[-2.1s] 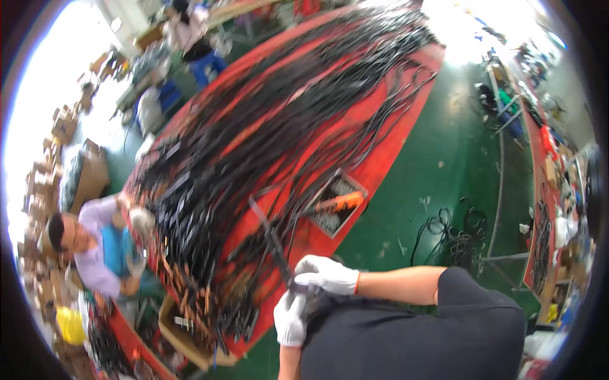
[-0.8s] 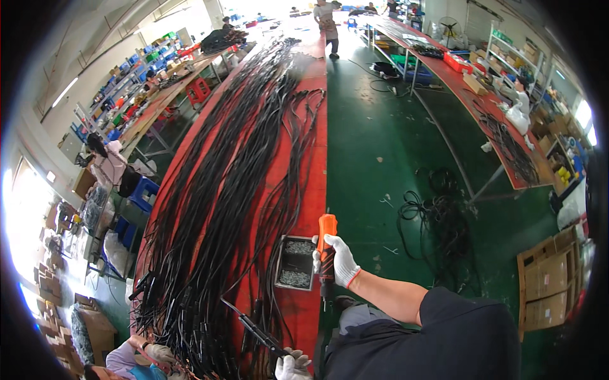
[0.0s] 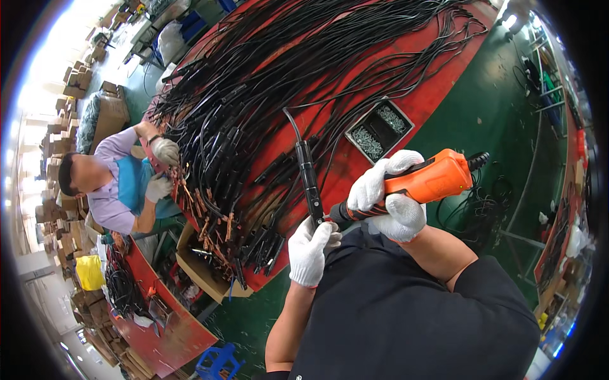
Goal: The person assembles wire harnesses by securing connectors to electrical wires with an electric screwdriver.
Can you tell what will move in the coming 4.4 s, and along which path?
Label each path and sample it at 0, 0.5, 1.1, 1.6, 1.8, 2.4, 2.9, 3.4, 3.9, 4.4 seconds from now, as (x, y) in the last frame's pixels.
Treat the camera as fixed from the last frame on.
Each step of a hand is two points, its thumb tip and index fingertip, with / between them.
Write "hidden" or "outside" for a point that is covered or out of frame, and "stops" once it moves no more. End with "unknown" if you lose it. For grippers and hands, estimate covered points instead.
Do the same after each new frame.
orange electric screwdriver: (409, 187) (400, 185) (399, 210) (391, 215) (391, 203) (359, 173) (351, 179) (416, 184) (419, 207) (411, 203)
black electrode holder with cable: (309, 182) (315, 181) (314, 183) (325, 185) (325, 182) (332, 187) (328, 200) (305, 200) (312, 197) (314, 198)
left hand: (325, 223)/(327, 217) (332, 223)/(333, 216) (330, 221)/(334, 217) (334, 222)/(338, 219) (335, 221)/(337, 217) (339, 232)/(342, 227) (312, 208)/(342, 205) (291, 212)/(319, 218) (297, 209)/(324, 218) (299, 209)/(325, 220)
right hand: (389, 202)/(398, 163) (384, 200)/(386, 165) (353, 222)/(367, 196) (347, 222)/(355, 203) (352, 218)/(361, 190) (351, 170)/(336, 161) (341, 186)/(324, 173) (418, 182)/(407, 152) (399, 216)/(401, 176) (393, 206)/(394, 169)

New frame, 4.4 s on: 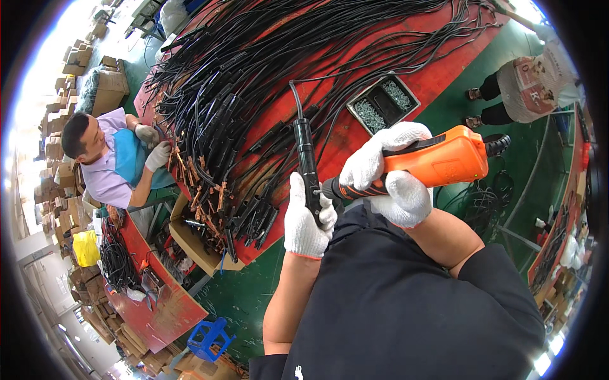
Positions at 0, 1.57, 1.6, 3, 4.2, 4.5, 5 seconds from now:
orange electric screwdriver: (414, 167) (399, 118) (399, 118) (388, 112) stops
black electrode holder with cable: (307, 166) (259, 218) (260, 215) (264, 215) hidden hidden hidden
copper clamp with black cable: hidden hidden hidden (232, 197) (224, 199) (239, 233) (264, 232)
left hand: (291, 177)/(318, 190) (257, 224)/(251, 231) (257, 222)/(250, 227) (238, 197)/(226, 198) (224, 204)/(218, 202) (242, 234)/(243, 232) (266, 239)/(261, 233)
right hand: (393, 174)/(395, 132) (410, 94)/(405, 104) (408, 94)/(403, 105) (392, 105)/(396, 119) (309, 95)/(300, 111) (353, 129)/(355, 100) (317, 94)/(325, 101)

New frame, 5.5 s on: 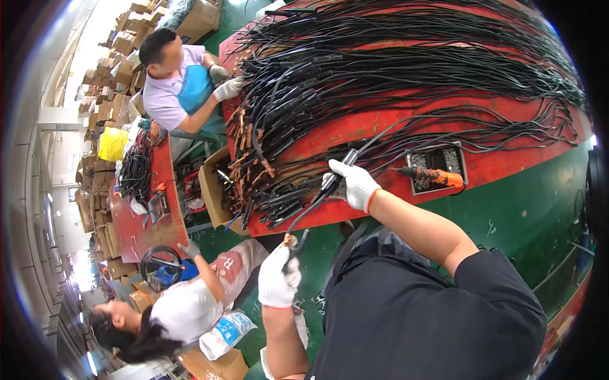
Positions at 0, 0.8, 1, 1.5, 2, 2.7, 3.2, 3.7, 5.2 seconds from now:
copper clamp with black cable: (289, 247) (296, 244) (296, 248) (320, 232) (349, 235) (354, 232) (356, 235) (341, 236) (345, 235)
black plastic handle sleeve: (341, 171) (303, 211) (298, 216) (325, 210) (347, 205) (349, 200) (353, 201) (341, 197) (344, 196)
left hand: (282, 249)/(292, 243) (293, 243)/(301, 245) (292, 241)/(302, 246) (325, 233)/(316, 218) (338, 210)/(346, 205) (338, 200)/(345, 189) (344, 203)/(349, 194) (323, 200)/(340, 192) (327, 192)/(336, 188)
right hand: (333, 161)/(332, 169) (301, 201)/(304, 203) (297, 211)/(300, 210) (339, 171)/(338, 178) (357, 161)/(347, 162) (360, 171)/(350, 170) (363, 176)/(355, 175) (348, 179)/(340, 181) (347, 180)/(341, 184)

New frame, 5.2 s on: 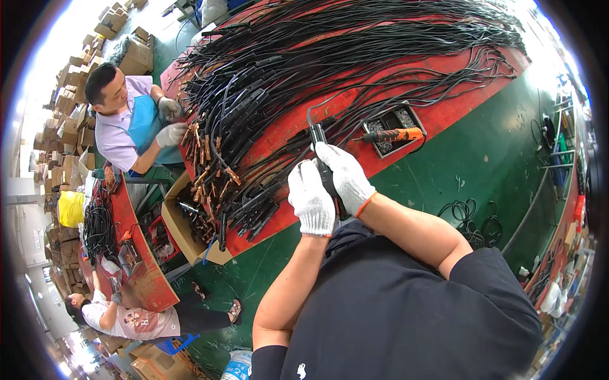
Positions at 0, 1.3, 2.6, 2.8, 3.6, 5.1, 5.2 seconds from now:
copper clamp with black cable: (334, 204) (332, 204) (335, 209) (329, 210) (326, 210) (318, 207) (317, 209)
black plastic handle sleeve: (323, 160) (321, 161) (329, 167) (322, 167) (313, 167) (304, 164) (303, 165)
left hand: (303, 165)/(310, 163) (300, 158)/(310, 161) (335, 206)/(338, 204) (325, 208)/(335, 205) (322, 207)/(330, 212) (314, 199)/(321, 197) (314, 200)/(321, 198)
right hand: (320, 146)/(315, 152) (320, 142)/(315, 153) (323, 158)/(323, 164) (322, 180)/(321, 188) (322, 181)/(317, 185) (370, 132)/(368, 131) (371, 132)/(369, 131)

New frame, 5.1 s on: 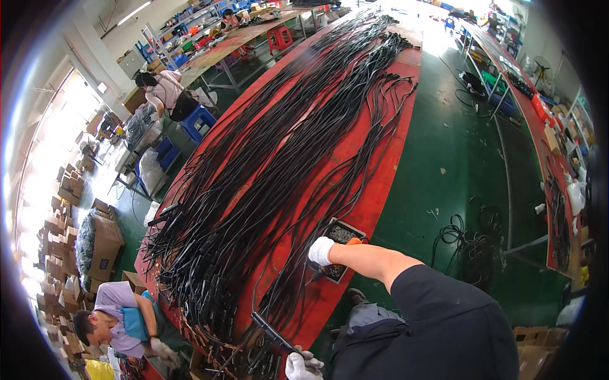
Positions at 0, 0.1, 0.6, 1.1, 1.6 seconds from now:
copper clamp with black cable: (300, 357) (300, 358) (301, 355) (306, 350) (311, 351)
left hand: (293, 354)/(299, 348) (293, 354)/(300, 348) (296, 355)/(302, 349) (301, 350)/(308, 343) (309, 349)/(313, 343)
right hand: (320, 260)/(318, 259) (320, 259)/(318, 258) (322, 257)/(321, 257) (321, 252)/(321, 250) (310, 324)/(304, 324)

